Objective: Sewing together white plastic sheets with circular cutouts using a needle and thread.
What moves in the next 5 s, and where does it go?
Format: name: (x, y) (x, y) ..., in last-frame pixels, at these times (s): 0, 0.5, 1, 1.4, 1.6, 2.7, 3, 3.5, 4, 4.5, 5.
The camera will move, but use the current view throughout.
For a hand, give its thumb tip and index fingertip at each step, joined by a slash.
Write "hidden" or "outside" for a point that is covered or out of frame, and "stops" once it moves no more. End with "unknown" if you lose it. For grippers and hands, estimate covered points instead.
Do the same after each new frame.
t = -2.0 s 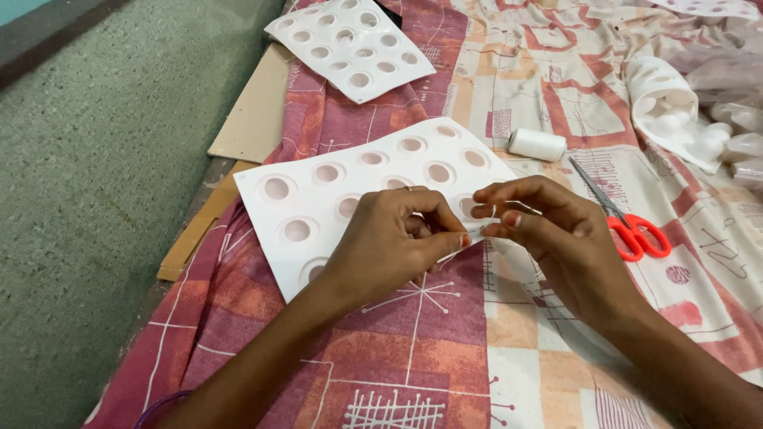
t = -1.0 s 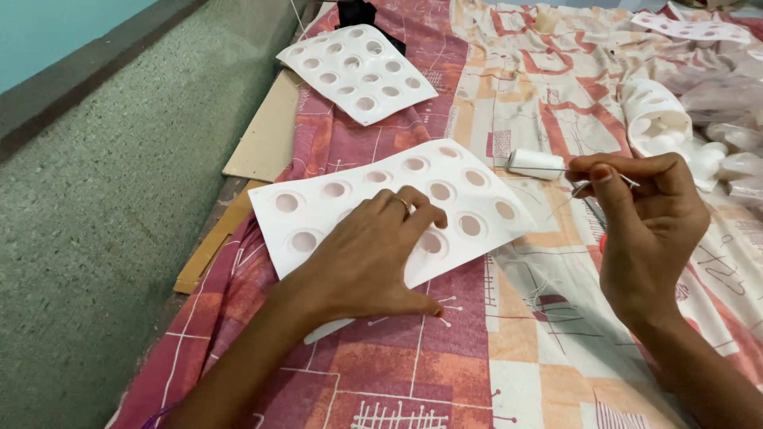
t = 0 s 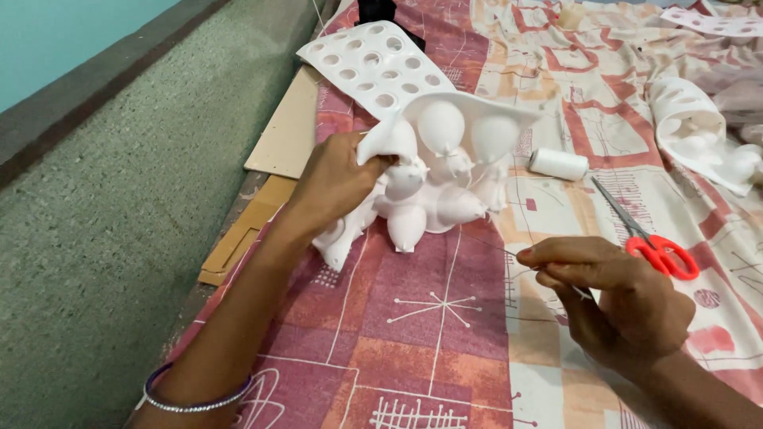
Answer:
white silicone mold sheet with round cavities: (417, 173) (432, 181) (434, 186) (435, 193) (435, 193) (428, 216) (426, 221) (415, 240) (411, 254) (422, 250) (418, 250)
long needle with white thread: (515, 254) (478, 230) (468, 232) (456, 232) (446, 233) hidden hidden hidden (435, 224) (444, 237) (481, 206)
left hand: (391, 161)/(396, 150) (397, 179)/(411, 167) (398, 184)/(409, 165) (402, 191)/(416, 172) (394, 191)/(408, 161) (392, 186)/(398, 169) (409, 191)/(408, 179) (423, 202)/(419, 186) (445, 203)/(431, 186) (452, 268)/(457, 205) (449, 277)/(462, 210)
right hand: (540, 271)/(565, 263) (528, 269)/(548, 256) (506, 269)/(529, 259) (481, 263)/(495, 261) (462, 263)/(466, 251) (457, 276)/(446, 261) (460, 287)/(448, 265) (464, 319)/(477, 305) (448, 260)/(447, 225) (463, 247)/(455, 230) (518, 203)/(507, 193)

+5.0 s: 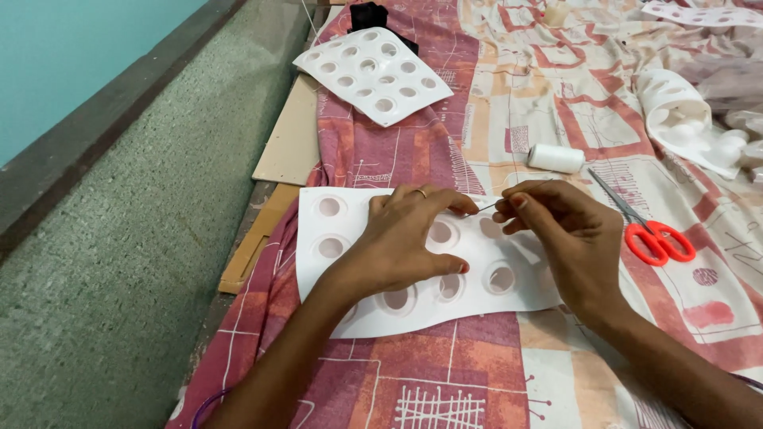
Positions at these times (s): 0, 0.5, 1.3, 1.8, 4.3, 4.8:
white silicone mold sheet with round cavities: (429, 250) (433, 260) (437, 268) (434, 268) (441, 237) (441, 237)
long needle with white thread: (489, 206) (501, 239) (501, 246) (502, 239) hidden hidden
left hand: (462, 275)/(470, 210) (443, 263)/(451, 234) (441, 257)/(440, 251) (436, 245)/(433, 241) unknown
right hand: (525, 201)/(513, 193) (524, 218)/(510, 223) (527, 221)/(513, 227) (535, 215)/(518, 220) (576, 163)/(566, 168) (546, 172)/(534, 171)

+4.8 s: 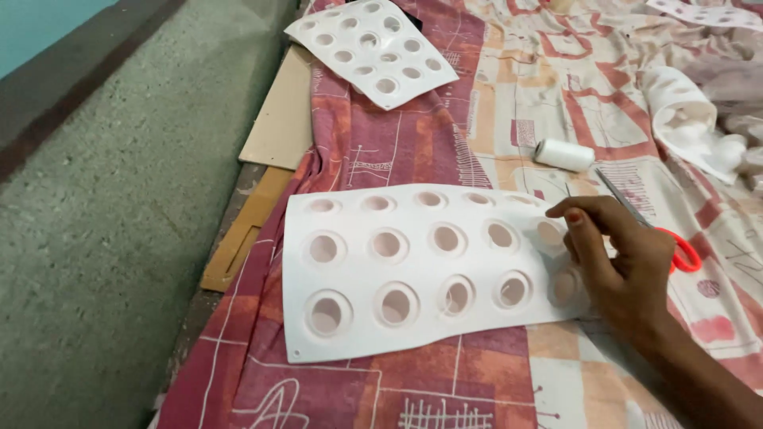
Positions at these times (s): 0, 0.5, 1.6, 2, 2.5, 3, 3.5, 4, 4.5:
white silicone mold sheet with round cavities: (441, 262) (441, 262) (575, 409) (523, 390) (496, 329) (470, 311) (477, 312) (434, 255) (466, 218)
right hand: (581, 216)/(567, 211) (537, 349)/(540, 318) outside outside (694, 379)/(697, 378) (611, 320)/(599, 314) (644, 269)/(622, 270) (706, 305)/(662, 305) (722, 308)/(678, 308)

